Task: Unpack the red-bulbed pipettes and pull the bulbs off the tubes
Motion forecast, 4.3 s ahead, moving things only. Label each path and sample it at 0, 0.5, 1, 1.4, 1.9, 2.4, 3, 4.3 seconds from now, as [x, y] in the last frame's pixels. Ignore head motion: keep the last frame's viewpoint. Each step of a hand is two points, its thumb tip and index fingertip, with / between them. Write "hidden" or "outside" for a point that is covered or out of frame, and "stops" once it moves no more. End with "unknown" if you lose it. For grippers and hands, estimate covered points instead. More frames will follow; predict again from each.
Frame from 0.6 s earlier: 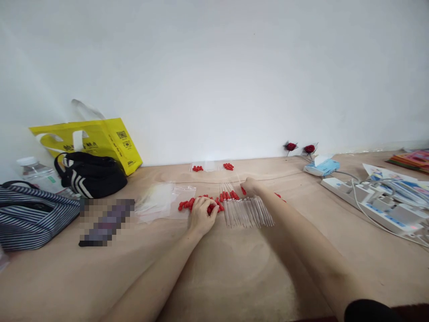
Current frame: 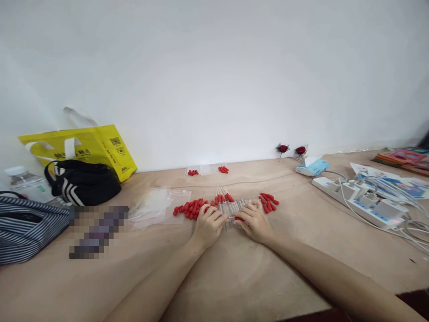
red pipette bulb: [237, 217] [250, 212] [258, 191] [255, 189] [252, 187] stops
clear pipette tube: [229, 218] [214, 213] [214, 203] [219, 204] hidden hidden hidden hidden
red pipette bulb: hidden hidden hidden hidden [229, 200] [234, 200] [240, 218] [272, 190]
clear pipette tube: hidden hidden hidden hidden hidden hidden [231, 220] [228, 204]
left hand: [227, 219]/[230, 218] [214, 215]/[216, 218] [210, 209]/[215, 206] [216, 209]/[220, 206] [218, 210]/[218, 208] [217, 216]/[219, 210] [228, 222]/[230, 220] [227, 207]/[227, 214]
right hand: [235, 220]/[234, 217] [245, 213]/[244, 214] [254, 188]/[258, 193] [250, 189]/[252, 195] [227, 194]/[234, 198] [235, 198]/[238, 201] [239, 219]/[238, 217] [268, 189]/[271, 192]

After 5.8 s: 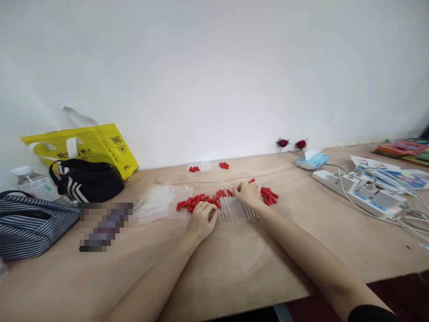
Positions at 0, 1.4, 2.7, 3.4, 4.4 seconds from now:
red-bulbed pipette: [239, 189] [265, 185] hidden hidden hidden
red-bulbed pipette: hidden [230, 192] hidden [252, 202] [245, 214]
left hand: [216, 211]/[217, 213] [221, 198]/[224, 197] [212, 210]/[212, 213] [229, 212]/[230, 202] [235, 214]/[234, 218]
right hand: [235, 189]/[238, 192] [265, 186]/[267, 186] unknown

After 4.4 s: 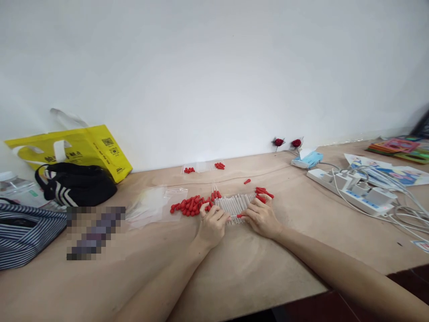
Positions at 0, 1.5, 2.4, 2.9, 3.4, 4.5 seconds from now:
red-bulbed pipette: [238, 216] [268, 193] hidden hidden hidden hidden
red-bulbed pipette: hidden [218, 193] [218, 194] [245, 202] [241, 213] [243, 215]
left hand: [229, 216]/[229, 221] [217, 206]/[217, 209] [210, 214]/[210, 218] [210, 210]/[207, 200] [236, 215]/[237, 214] [235, 215]/[235, 218]
right hand: [242, 215]/[243, 217] [268, 189]/[271, 196] [212, 187]/[221, 193] [249, 200]/[251, 203] [247, 214]/[242, 210] [250, 213]/[247, 213]

